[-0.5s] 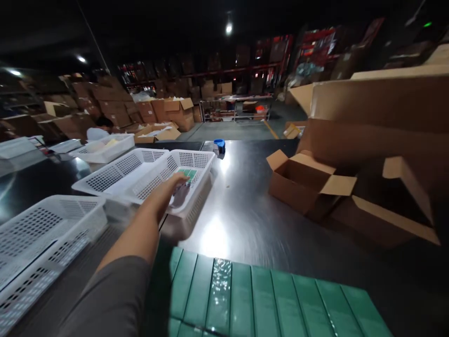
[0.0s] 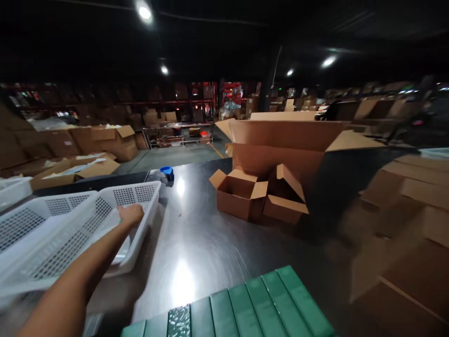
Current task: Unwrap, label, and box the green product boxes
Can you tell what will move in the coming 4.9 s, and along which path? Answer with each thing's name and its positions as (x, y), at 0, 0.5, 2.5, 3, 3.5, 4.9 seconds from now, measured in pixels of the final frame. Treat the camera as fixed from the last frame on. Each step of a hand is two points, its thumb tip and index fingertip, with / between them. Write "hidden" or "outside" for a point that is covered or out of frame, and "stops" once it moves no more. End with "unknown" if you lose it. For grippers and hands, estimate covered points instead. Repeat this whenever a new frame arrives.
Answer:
sheet of green labels: hidden (179, 201) outside outside hidden hidden

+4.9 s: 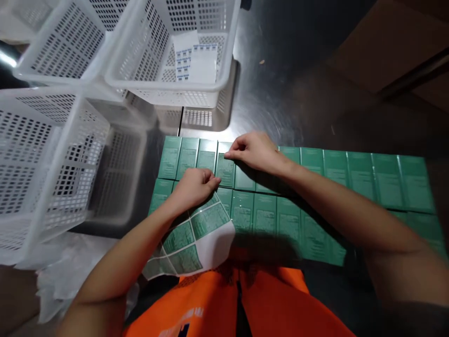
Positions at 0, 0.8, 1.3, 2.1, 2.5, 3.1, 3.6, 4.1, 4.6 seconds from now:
sheet of green labels: (193, 239) (191, 237) (197, 271) (207, 259) (215, 253) (220, 242) (213, 251) (221, 298) (210, 323)
green label sticker: hidden hidden (200, 252) (267, 206) (245, 174) (245, 173) stops
left hand: (220, 179)/(212, 190) (169, 164)/(175, 172) (144, 201)/(163, 197) (227, 177)/(226, 180) (240, 181)/(231, 194) (241, 180)/(233, 190) (208, 161)/(205, 172) (231, 222)/(220, 199) (235, 283)/(215, 221)
right hand: (224, 154)/(229, 156) (217, 184)/(224, 165) (212, 242)/(218, 206) (275, 189)/(277, 187) (249, 157)/(250, 158) (248, 157)/(252, 152) (244, 201)/(259, 181) (225, 230)/(227, 213) (226, 240)/(222, 230)

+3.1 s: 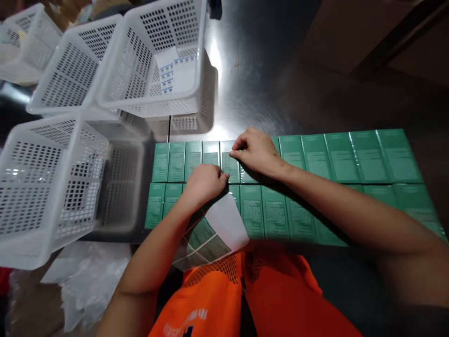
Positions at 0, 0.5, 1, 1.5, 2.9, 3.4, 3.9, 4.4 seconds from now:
sheet of green labels: (213, 234) (200, 239) (204, 276) (194, 298) (172, 286) (183, 278) (189, 245) (207, 261)
green label sticker: hidden hidden hidden hidden (167, 246) (178, 231) outside (263, 175)
left hand: (227, 174)/(222, 185) (183, 157)/(187, 169) (195, 202)/(193, 188) (196, 248)/(189, 206) (162, 242)/(164, 215) (158, 239)/(167, 216) (163, 214)/(159, 209) (252, 181)/(244, 187)
right hand: (231, 152)/(235, 148) (218, 188)/(228, 169) (206, 217)/(205, 201) (207, 226)/(199, 215) (185, 252)/(183, 248) (189, 240)/(186, 241) outside (265, 161)/(269, 158)

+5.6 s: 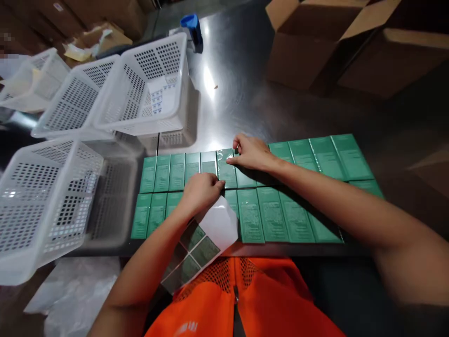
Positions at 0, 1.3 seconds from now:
green label sticker: (227, 173) (218, 181)
left hand: (221, 178)/(216, 189) (34, 203)/(34, 205)
right hand: (228, 160)/(233, 148) (231, 246)/(232, 225)

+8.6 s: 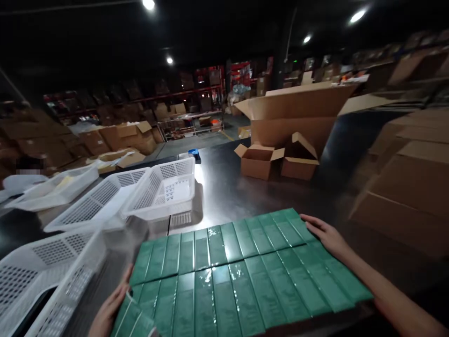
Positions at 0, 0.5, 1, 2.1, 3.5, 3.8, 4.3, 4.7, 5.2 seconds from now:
sheet of green labels: (135, 320) outside outside outside outside outside outside outside outside
green label sticker: hidden hidden hidden outside (302, 289) (301, 288) (283, 285) stops
right hand: (305, 223)/(300, 219) (312, 228)/(305, 222) (356, 234)/(362, 232) (368, 327)/(366, 322) (297, 267)/(296, 267) (296, 268)/(298, 269) (312, 284)/(294, 255) outside/(283, 274) (273, 312)/(273, 313)

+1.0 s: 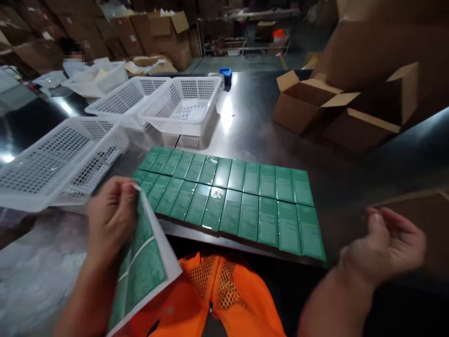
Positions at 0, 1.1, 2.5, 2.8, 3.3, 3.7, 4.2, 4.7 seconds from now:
sheet of green labels: (142, 262) (178, 245) (233, 298) (233, 300) (226, 285) (204, 262) (206, 239) (188, 224)
green label sticker: hidden (275, 267) (265, 225) (265, 224) (249, 214) stops
green label sticker: hidden hidden hidden hidden hidden hidden (213, 226) (258, 218)
left hand: (130, 183)/(133, 191) (193, 179)/(207, 195) (259, 234)/(253, 245) (258, 235)/(252, 243) (238, 217)/(235, 227) (209, 210)/(211, 214) (205, 202)/(203, 206) (197, 186)/(192, 189)
right hand: (366, 213)/(377, 216) (296, 266)/(297, 263) (272, 211)/(272, 211) (271, 211)/(272, 212) (274, 225)/(274, 201) (245, 262)/(254, 209) (227, 223)/(227, 223) (263, 214)/(265, 216)

